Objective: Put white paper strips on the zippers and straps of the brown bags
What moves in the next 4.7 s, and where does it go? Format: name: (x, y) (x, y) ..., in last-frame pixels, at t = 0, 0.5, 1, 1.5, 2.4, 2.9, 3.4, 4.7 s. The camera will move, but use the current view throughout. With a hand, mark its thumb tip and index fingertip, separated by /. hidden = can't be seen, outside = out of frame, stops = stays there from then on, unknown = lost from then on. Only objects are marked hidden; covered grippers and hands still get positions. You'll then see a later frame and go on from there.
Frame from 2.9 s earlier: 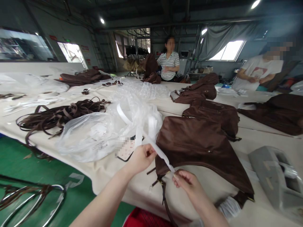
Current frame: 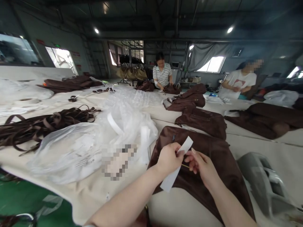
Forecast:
white paper strip: (176, 165) (179, 178) (178, 189) (162, 200) (160, 197) (159, 198) (163, 193) (181, 200)
left hand: (183, 152)/(182, 154) (185, 156)/(181, 155) (188, 165)/(188, 170) (190, 199)/(184, 194) (182, 209)/(178, 203) (181, 213)/(175, 205) (192, 198)/(183, 197) (205, 179)/(195, 185)
right hand: (191, 151)/(186, 157) (181, 160)/(180, 168) (198, 171)/(197, 170) (205, 182)/(205, 188) (226, 189)/(229, 186) (217, 186)/(222, 184) (208, 186)/(208, 180) (215, 178)/(207, 173)

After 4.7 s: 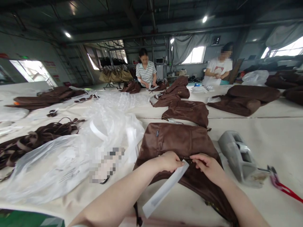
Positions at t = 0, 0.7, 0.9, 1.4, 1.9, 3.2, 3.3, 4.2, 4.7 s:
white paper strip: (166, 188) (173, 187) (172, 188) (185, 161) (168, 188) (166, 188) (167, 190) (167, 195) (168, 200)
piece of clear tape: hidden hidden hidden hidden hidden (269, 193) (256, 189) (185, 169) (187, 166)
left hand: (186, 164)/(178, 171) (190, 161)/(187, 168) (187, 161)/(187, 167) (185, 171)/(186, 168) (188, 162)/(187, 171) (184, 165)/(184, 172) (185, 166)/(185, 174) (185, 166)/(183, 176) (186, 167)/(186, 176)
right hand: (196, 161)/(190, 158) (194, 159)/(194, 167) (188, 163)/(189, 170) (186, 162)/(189, 171) (185, 161)/(186, 168) (271, 188)/(271, 193) unknown

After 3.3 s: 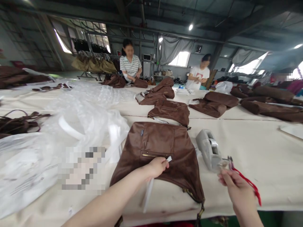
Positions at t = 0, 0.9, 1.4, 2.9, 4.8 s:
white paper strip: (151, 187) (150, 191) (151, 195) (153, 196) hidden
piece of clear tape: (219, 175) (168, 165) (170, 161) (169, 163) hidden
left hand: (168, 161)/(167, 169) (168, 162)/(166, 171) (169, 162)/(169, 171) (170, 169)/(172, 182) unknown

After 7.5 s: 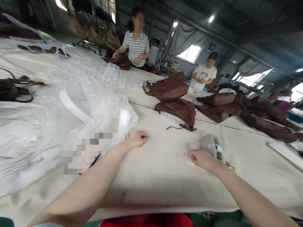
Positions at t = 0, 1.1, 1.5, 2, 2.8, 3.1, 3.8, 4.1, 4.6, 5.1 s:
brown leather bag: (178, 112) (178, 112) (178, 112) (174, 108) (172, 118) (177, 124) (184, 132) stops
white paper strip: hidden hidden hidden hidden hidden hidden hidden hidden (126, 129) (148, 149)
small white paper scrap: (189, 158) (171, 133) (166, 127) (172, 133) (199, 174) hidden hidden hidden hidden (147, 136)
left hand: (150, 140)/(146, 142) (148, 139)/(146, 142) (148, 137)/(147, 139) (145, 133)/(146, 136) (141, 125)/(143, 130) (142, 126)/(144, 130) (159, 144)/(155, 134) (151, 136)/(149, 133) (128, 126)/(124, 125) (157, 135)/(152, 141)

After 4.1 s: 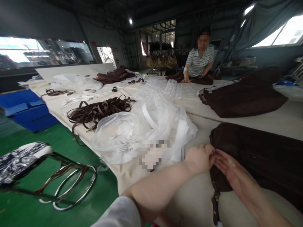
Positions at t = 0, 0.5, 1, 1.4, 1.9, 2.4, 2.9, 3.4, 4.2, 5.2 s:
brown leather bag: (260, 158) (260, 158) (260, 158) (260, 158) (260, 158) (260, 158) (293, 171) (273, 161) stops
white paper strip: hidden (184, 140) (217, 175) (222, 198) (224, 205) (219, 209) (222, 201) (261, 203) (253, 214) (259, 215)
small white paper scrap: hidden hidden (215, 157) (223, 165) (224, 169) (225, 174) (223, 166) (260, 177) (267, 186) (272, 191)
left hand: (217, 157)/(214, 153) (187, 137)/(182, 135) (234, 161)/(222, 166) (243, 170)/(240, 184) (252, 188)/(236, 181) (255, 192)/(236, 188) (249, 188)/(232, 178) outside/(271, 186) outside/(276, 197) outside/(287, 213)
right hand: (228, 161)/(216, 151) (259, 161)/(250, 159) (246, 171)/(230, 160) (252, 171)/(245, 171) (244, 166)/(242, 171) (298, 172)/(301, 161) (290, 191)/(279, 188) outside/(284, 185) outside outside

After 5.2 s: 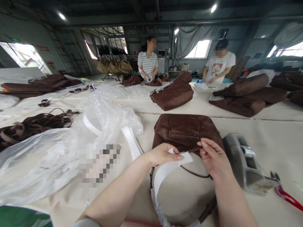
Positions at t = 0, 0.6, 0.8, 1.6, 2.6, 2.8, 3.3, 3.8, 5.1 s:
white paper strip: (164, 170) (158, 175) (159, 174) (169, 173) (182, 162) (182, 159) (184, 161) (178, 167) (177, 168)
small white paper scrap: (171, 151) (170, 151) (171, 151) (184, 149) (190, 138) (193, 138) (192, 138) (191, 141) hidden
left hand: (185, 159)/(180, 160) (184, 158)/(178, 161) (184, 158)/(179, 161) (192, 152)/(184, 159) (196, 143)/(191, 147) (198, 141)/(192, 147) (198, 142)/(194, 145) (194, 143)/(193, 146) (189, 143)/(189, 149)
right hand: (202, 144)/(204, 139) (199, 145)/(200, 140) (196, 146)/(195, 142) (198, 144)/(192, 138) (214, 143)/(209, 136) (210, 143)/(204, 137) (202, 144)/(199, 148) (196, 142)/(196, 147) (266, 169)/(264, 166)

